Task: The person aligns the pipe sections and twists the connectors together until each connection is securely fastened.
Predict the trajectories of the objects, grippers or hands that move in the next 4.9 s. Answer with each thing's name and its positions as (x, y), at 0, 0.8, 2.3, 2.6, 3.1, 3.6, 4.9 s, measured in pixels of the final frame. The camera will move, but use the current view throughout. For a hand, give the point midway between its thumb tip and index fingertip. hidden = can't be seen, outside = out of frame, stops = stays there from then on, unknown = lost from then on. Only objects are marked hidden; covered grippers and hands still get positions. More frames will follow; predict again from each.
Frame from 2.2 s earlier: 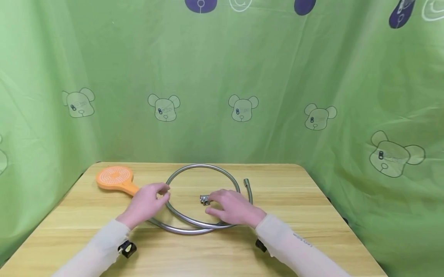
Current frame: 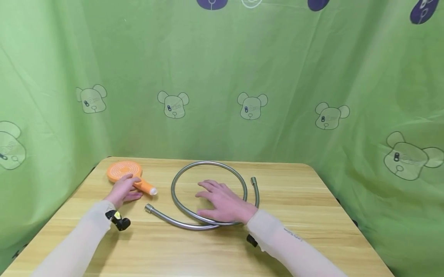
right hand: (208, 203) (190, 206) (172, 217) (172, 218) (173, 221) stops

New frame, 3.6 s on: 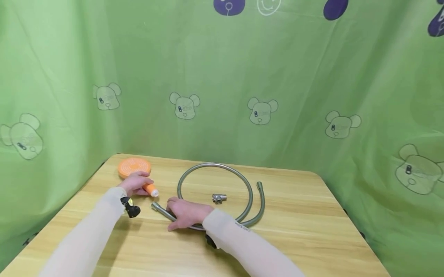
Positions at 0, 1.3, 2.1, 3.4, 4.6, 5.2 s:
orange shower head: (137, 172) (136, 173) (137, 173) (133, 164) (131, 162) (130, 161)
left hand: (164, 178) (162, 178) (162, 177) (162, 170) stops
right hand: (180, 221) (181, 222) (179, 217) (177, 208) (177, 201) (175, 197)

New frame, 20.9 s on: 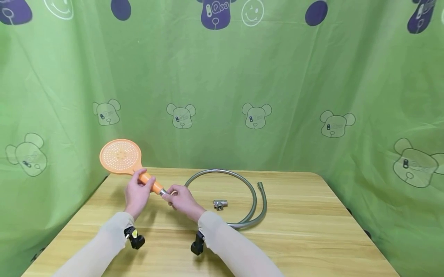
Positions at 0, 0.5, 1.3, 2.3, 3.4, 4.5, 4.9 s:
orange shower head: (128, 163) (130, 165) (134, 167) (136, 172) (140, 179) (142, 183) (143, 182)
left hand: (163, 173) (164, 173) (165, 175) (166, 178) (168, 185) (169, 188) (170, 190)
right hand: (176, 195) (177, 196) (182, 196) (188, 197) (195, 197) (199, 197) (204, 195)

